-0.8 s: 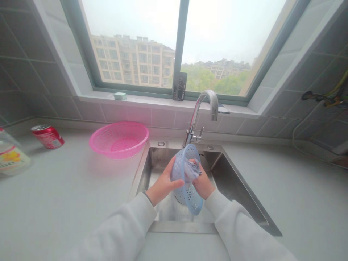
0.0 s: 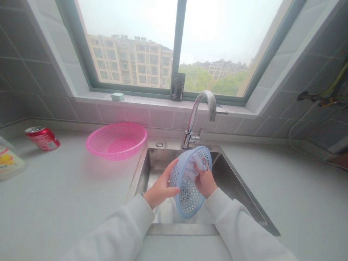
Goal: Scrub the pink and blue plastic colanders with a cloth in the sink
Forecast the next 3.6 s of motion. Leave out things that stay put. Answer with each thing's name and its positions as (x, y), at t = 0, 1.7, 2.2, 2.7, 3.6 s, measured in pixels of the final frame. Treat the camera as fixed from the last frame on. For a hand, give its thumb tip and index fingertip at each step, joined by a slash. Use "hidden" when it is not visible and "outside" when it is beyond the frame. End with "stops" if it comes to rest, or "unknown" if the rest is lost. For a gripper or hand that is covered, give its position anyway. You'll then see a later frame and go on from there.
pale lavender cloth with dark stripes: (194, 166) hidden (178, 190) (186, 172) (185, 175)
left hand: (181, 189)/(179, 159) (175, 173)/(178, 159) (175, 174)/(178, 161) (176, 175)/(178, 160) (177, 178)/(176, 160)

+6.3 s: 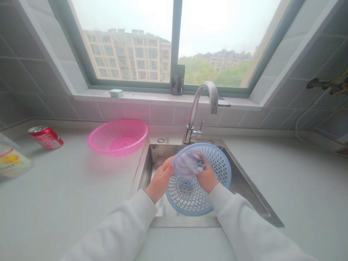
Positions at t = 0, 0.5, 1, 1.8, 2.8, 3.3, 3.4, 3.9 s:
pale lavender cloth with dark stripes: hidden (180, 184) (181, 179) (192, 162) (190, 166) (185, 176) (184, 177) (186, 173)
left hand: (174, 163)/(180, 157) (175, 164)/(181, 158) (173, 162)/(180, 156) (172, 163)/(179, 156) (175, 166)/(180, 156) (177, 170)/(177, 153) stops

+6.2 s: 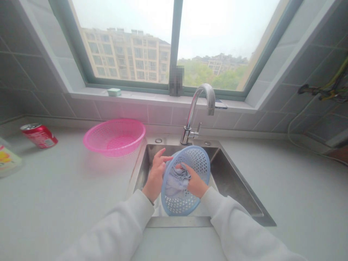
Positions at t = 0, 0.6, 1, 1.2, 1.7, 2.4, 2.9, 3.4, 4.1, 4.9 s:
blue plastic colander: (185, 181) (187, 176) (183, 180) (183, 179) (184, 176) (181, 180) (187, 178) (183, 179) (186, 174) (183, 179)
pale lavender cloth with dark stripes: (177, 181) (185, 171) (178, 183) (181, 175) (181, 178) (181, 178) (191, 167) (180, 184) (189, 167) (179, 183)
right hand: (174, 180)/(175, 171) (178, 169)/(181, 162) (171, 183)/(171, 173) (177, 173)/(179, 165) (173, 178)/(174, 168) (175, 176)/(178, 168) (183, 166)/(186, 159) (172, 183)/(174, 173) (180, 168)/(187, 161) (173, 183)/(174, 172)

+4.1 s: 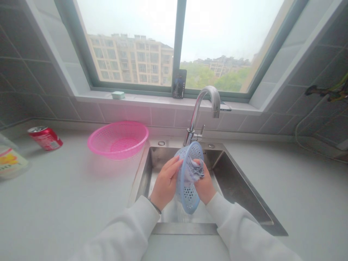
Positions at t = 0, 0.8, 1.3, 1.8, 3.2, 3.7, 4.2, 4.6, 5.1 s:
pale lavender cloth with dark stripes: (194, 171) (183, 187) (192, 172) (187, 177) (190, 174) (185, 181) (190, 171) (184, 185) (188, 175)
left hand: (177, 169)/(183, 160) (167, 169)/(178, 158) (176, 173)/(183, 158) (173, 170)/(180, 159) (176, 169)/(179, 156) (171, 165)/(173, 159) (176, 167)/(180, 159) (170, 168)/(174, 157) (173, 167)/(179, 159)
right hand: (184, 171)/(190, 165) (177, 187)/(178, 176) (185, 171)/(188, 164) (181, 175)/(184, 169) (182, 172)/(185, 166) (177, 179)/(180, 173) (184, 170)/(188, 162) (176, 185)/(179, 174) (181, 173)/(185, 166)

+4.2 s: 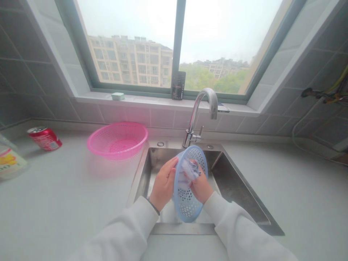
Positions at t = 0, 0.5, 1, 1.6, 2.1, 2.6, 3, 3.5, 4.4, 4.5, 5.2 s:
blue plastic colander: (190, 183) (186, 184) (186, 184) (186, 184) (189, 186) (184, 185) stops
pale lavender cloth with dark stripes: (188, 172) (183, 185) (187, 176) (180, 188) (184, 176) (179, 186) (193, 166) (186, 183) (182, 185) (182, 181) (180, 189)
left hand: (175, 168)/(179, 159) (169, 168)/(173, 158) (172, 167)/(178, 160) (166, 166)/(170, 159) (172, 168)/(179, 160) (162, 164)/(172, 163) (177, 171)/(179, 159) (168, 167)/(170, 158) (163, 165)/(170, 164) (168, 166)/(174, 164) (167, 169)/(171, 159)
right hand: (183, 171)/(187, 163) (174, 186)/(177, 175) (180, 173)/(184, 166) (173, 187)/(177, 178) (181, 175)/(185, 165) (173, 188)/(177, 177) (187, 167)/(191, 162) (176, 183)/(179, 175) (173, 186)/(177, 176) (174, 181)/(179, 174) (173, 189)/(174, 179)

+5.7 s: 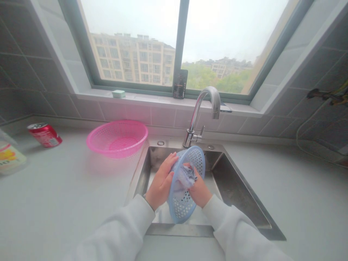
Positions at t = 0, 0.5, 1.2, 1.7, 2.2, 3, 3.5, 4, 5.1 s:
pale lavender cloth with dark stripes: (185, 178) (180, 185) (185, 180) (180, 187) (181, 188) (183, 187) (184, 183) (186, 181) (186, 177)
left hand: (174, 171)/(179, 158) (162, 165)/(174, 165) (173, 168)/(179, 159) (171, 168)/(175, 161) (173, 172)/(178, 158) (172, 177)/(180, 161) (171, 171)/(177, 161) (175, 171)/(179, 160) (182, 184)/(179, 161)
right hand: (177, 178)/(180, 168) (173, 184)/(177, 175) (178, 179)/(183, 169) (175, 185)/(178, 175) (173, 187)/(175, 175) (174, 186)/(176, 173) (175, 180)/(181, 173) (177, 179)/(181, 171) (178, 176)/(182, 169)

